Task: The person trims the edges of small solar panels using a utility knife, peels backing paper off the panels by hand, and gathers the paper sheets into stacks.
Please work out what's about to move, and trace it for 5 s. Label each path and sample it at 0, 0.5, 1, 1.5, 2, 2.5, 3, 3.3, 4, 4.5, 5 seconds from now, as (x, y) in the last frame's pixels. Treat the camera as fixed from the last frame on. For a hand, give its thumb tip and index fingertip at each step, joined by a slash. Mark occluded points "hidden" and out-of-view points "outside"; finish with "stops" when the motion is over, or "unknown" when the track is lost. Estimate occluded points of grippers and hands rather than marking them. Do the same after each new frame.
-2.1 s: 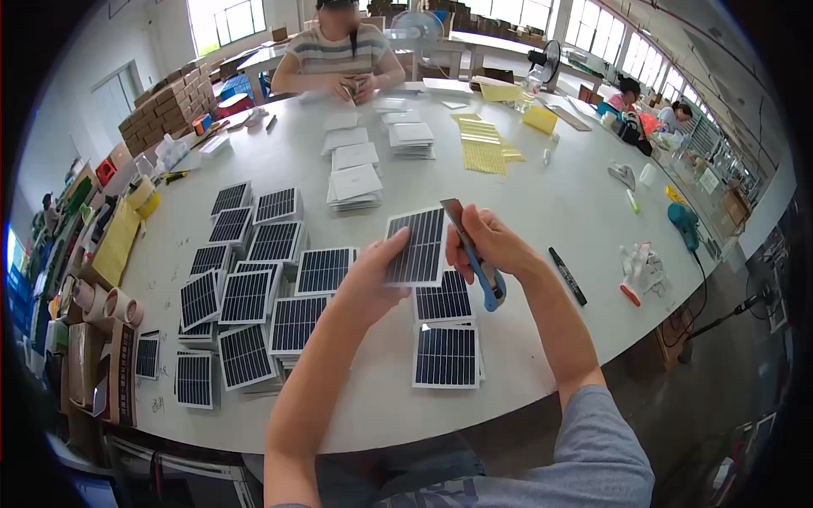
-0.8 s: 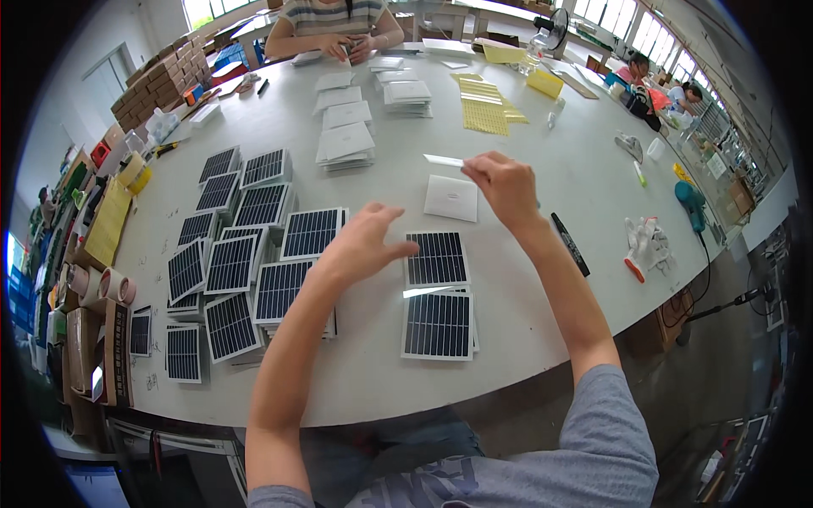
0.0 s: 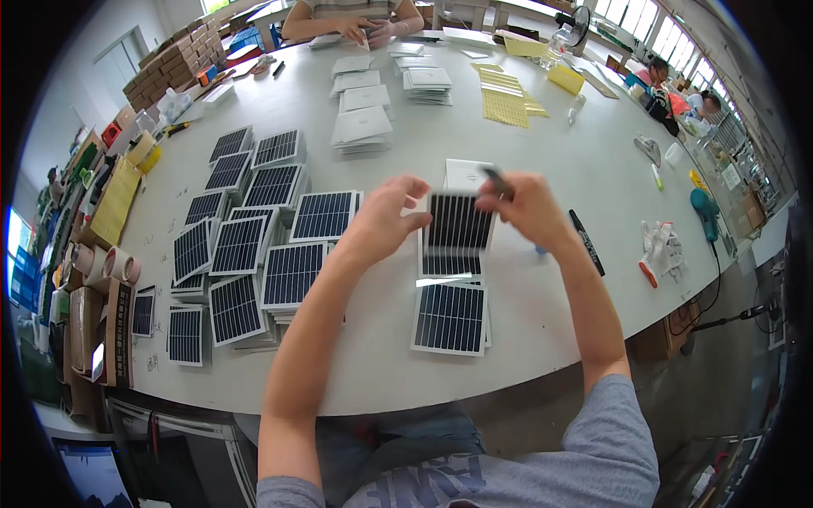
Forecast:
blue utility knife: (516, 211) (516, 205) (516, 197) (506, 183) (508, 182) (522, 163) (502, 198) (490, 220) (509, 239) (505, 297) (519, 225)
small solar panel: (459, 222) (488, 170) stops
small solar panel: (451, 260) (453, 240) (452, 208) (451, 208) (445, 204) (434, 201) (450, 189) (450, 179) (456, 184) (447, 175) (453, 179)
left hand: (426, 221)/(423, 191) (426, 259)/(423, 211) (441, 209)/(431, 175) (433, 204)/(425, 181) (430, 201)/(423, 177) (427, 197)/(419, 181) (440, 187)/(455, 168) (431, 200)/(447, 171) (429, 209)/(451, 173) (426, 200)/(445, 165) (434, 196)/(450, 167)
right hand: (481, 211)/(483, 201) (472, 235)/(476, 208) (480, 200)/(467, 182) (469, 189)/(458, 157) (470, 189)/(474, 172) (491, 150)/(500, 156) (464, 177)/(470, 179) (458, 207)/(463, 203) (467, 173)/(469, 239) (430, 261)/(452, 301) (480, 159)/(477, 218)

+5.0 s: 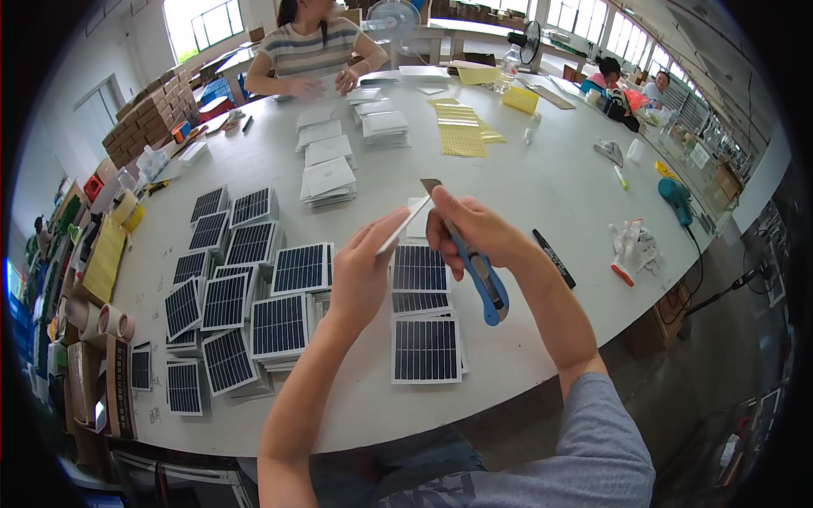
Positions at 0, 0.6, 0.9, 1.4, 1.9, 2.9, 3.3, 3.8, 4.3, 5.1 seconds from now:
blue utility knife: (470, 257) (457, 243) (450, 236) (439, 226) (465, 256) hidden hidden (480, 207) (465, 240) (471, 215)
small solar panel: (404, 225) (398, 234) (442, 272) (401, 243) (402, 259) (397, 222) (403, 229) (406, 231) (397, 231) (410, 212)
left hand: (390, 242)/(401, 214) (369, 227)/(386, 225) (432, 264)/(443, 256) (381, 232)/(398, 229) (382, 242)/(398, 241) (387, 241)/(394, 217) (386, 250)/(400, 225) (389, 252)/(402, 223) (388, 241)/(394, 227) (393, 239)/(376, 221)
right hand: (426, 203)/(431, 257) (435, 203)/(438, 204) (433, 194)/(435, 198) (429, 213)/(431, 212) (438, 197)/(441, 259) (419, 227)/(432, 230) (447, 206)/(459, 221) (458, 182)/(471, 197) (432, 185)/(428, 214) (428, 203)/(430, 184)

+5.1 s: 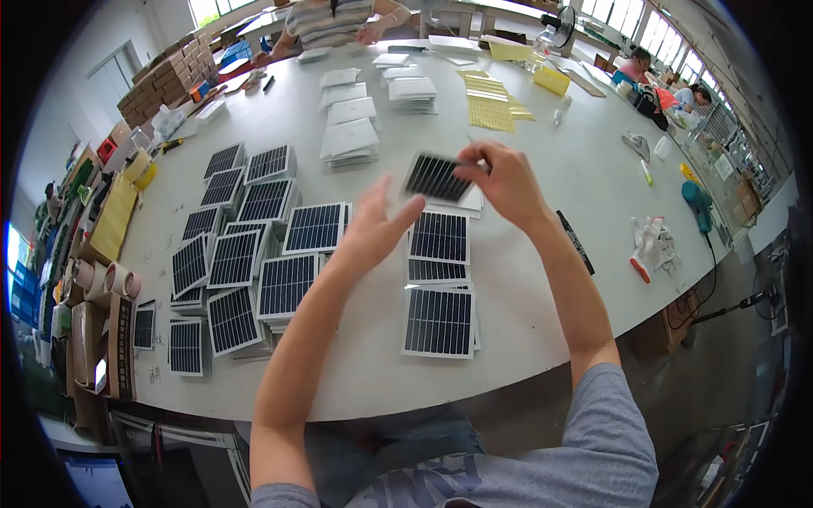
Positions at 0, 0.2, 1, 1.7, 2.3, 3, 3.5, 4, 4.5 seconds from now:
blue utility knife: (501, 188) (502, 184) (495, 202) (496, 214) (458, 283) (500, 194) (477, 204) (481, 208) (483, 211)
small solar panel: (438, 236) (438, 236) (436, 252) (416, 210) (432, 197) (422, 220) (418, 215) (429, 199) (449, 197)
left hand: (420, 204)/(403, 184) (420, 269)/(395, 217) (424, 273)/(409, 223) (399, 217)/(407, 196) (408, 227)/(416, 200) (405, 211)/(417, 211) (399, 217)/(409, 204) (405, 211)/(406, 189) (414, 264)/(409, 227)
right hand: (458, 171)/(462, 152) (470, 178)/(478, 173) (462, 203)/(470, 199) (476, 155)/(458, 186) (410, 230)/(423, 278) (463, 197)/(454, 185) (442, 206)/(434, 186) (454, 193)/(456, 182) (460, 218)/(464, 209)

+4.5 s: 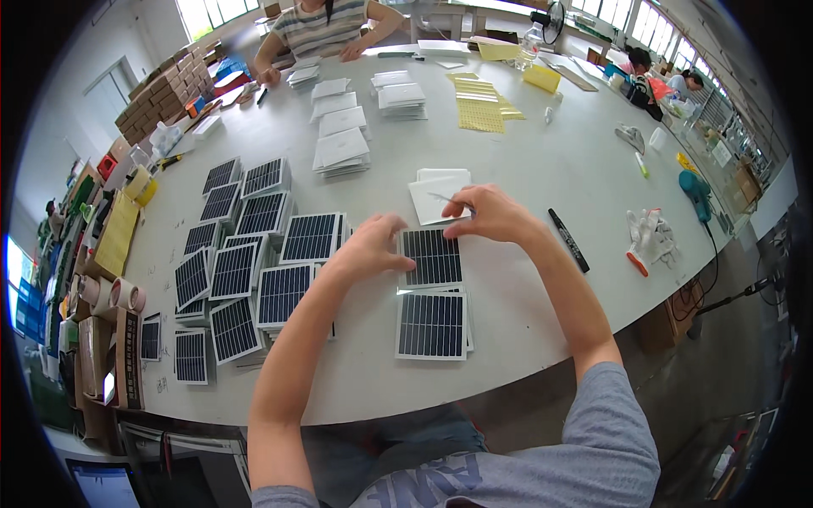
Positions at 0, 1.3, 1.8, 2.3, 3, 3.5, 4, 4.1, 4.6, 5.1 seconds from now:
blue utility knife: (475, 211) (474, 245) (487, 233) (475, 241) (479, 198) (494, 183) (489, 207) (488, 206) (485, 204) (474, 203)
small solar panel: (440, 199) (452, 183) (452, 183) (452, 183) hidden hidden hidden hidden hidden hidden
small solar panel: (432, 257) (417, 206) (408, 202) (423, 202) (410, 220) (432, 195) (440, 193) (443, 193) (444, 184) (442, 177)
left hand: (409, 267)/(403, 230) (416, 215)/(425, 183) (413, 214)/(420, 180) (416, 215)/(427, 180) (396, 196)/(420, 205) (413, 211)/(414, 199) (424, 271)/(398, 238) (425, 267)/(399, 235) (415, 263)/(399, 234) (402, 261)/(390, 233)
right hand: (452, 220)/(456, 210) (432, 183)/(445, 240) (443, 179)/(458, 236) (434, 196)/(444, 243) (437, 187)/(433, 162) (456, 172)/(458, 174) (462, 215)/(461, 203) (459, 221)/(454, 198) (443, 216)/(446, 196) (429, 200)/(438, 186)

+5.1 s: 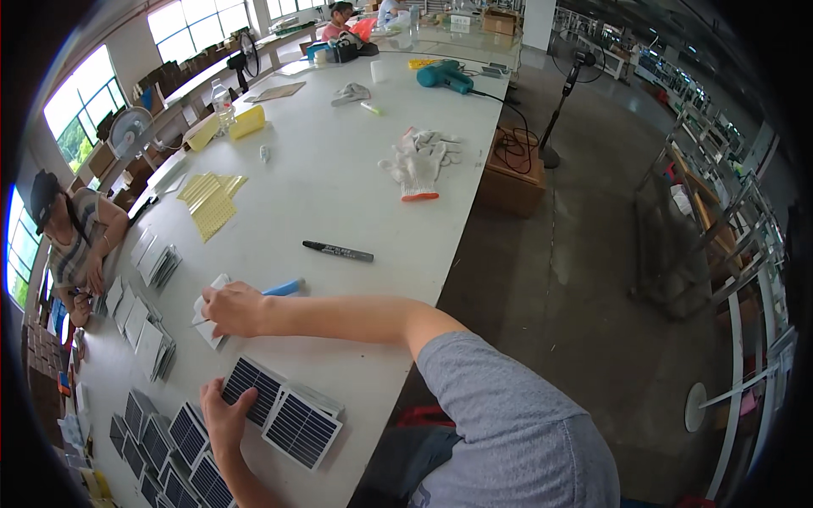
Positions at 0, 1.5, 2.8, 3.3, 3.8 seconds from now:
blue utility knife: (252, 301) (228, 313) (236, 288) (231, 290) (224, 292)
small solar panel: (252, 390) (222, 382) (221, 371) (193, 310) hidden
small solar panel: hidden hidden (219, 397) (227, 380) (215, 345)
left hand: (250, 394)/(225, 383) (193, 391)/(214, 361) (211, 388)/(219, 377) (205, 390)/(219, 366) (201, 390)/(218, 364)
right hand: (221, 335)/(218, 318) (221, 345)/(207, 326) (224, 306)/(223, 297) (213, 290)/(214, 284) (210, 321)/(205, 309)

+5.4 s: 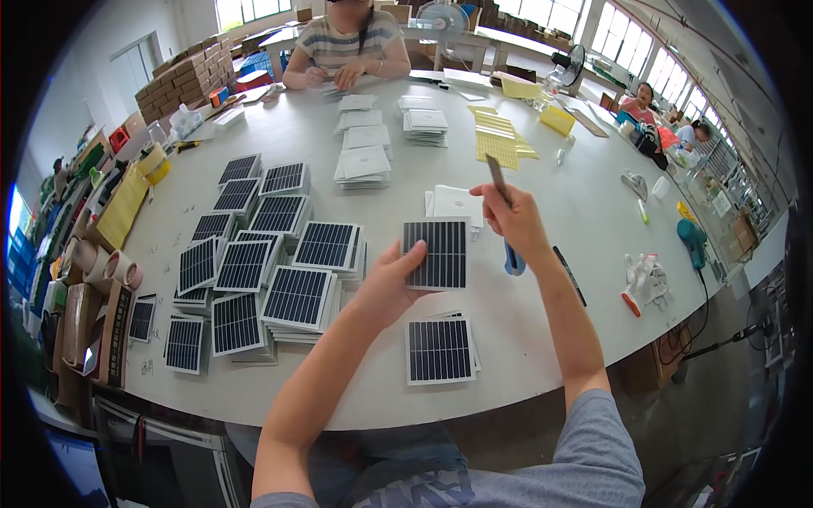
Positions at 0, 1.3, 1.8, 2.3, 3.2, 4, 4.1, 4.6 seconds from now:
blue utility knife: (507, 213) (488, 217) (512, 229) (483, 263) (485, 239) (486, 251) (483, 250) hidden
small solar panel: (436, 254) (419, 241) (461, 202) (458, 207) stops
stack of small solar panels: (440, 351) (440, 351) (440, 351) (437, 290) stops
small solar panel: hidden hidden hidden hidden (443, 292) (440, 288) (438, 286) (414, 256)
left hand: (424, 242)/(438, 239) (406, 234)/(408, 227) (430, 393)/(439, 307) (431, 333)/(412, 248) (431, 333)/(399, 255) (430, 329)/(407, 257) (432, 324)/(401, 252) (406, 277)/(415, 242)
right hand: (480, 189)/(473, 195) (451, 231)/(458, 220) (470, 216)/(474, 207) (461, 295)/(447, 253) (465, 246)/(470, 230) (454, 264)/(457, 258) (453, 263)/(458, 260) (440, 269)/(444, 265)

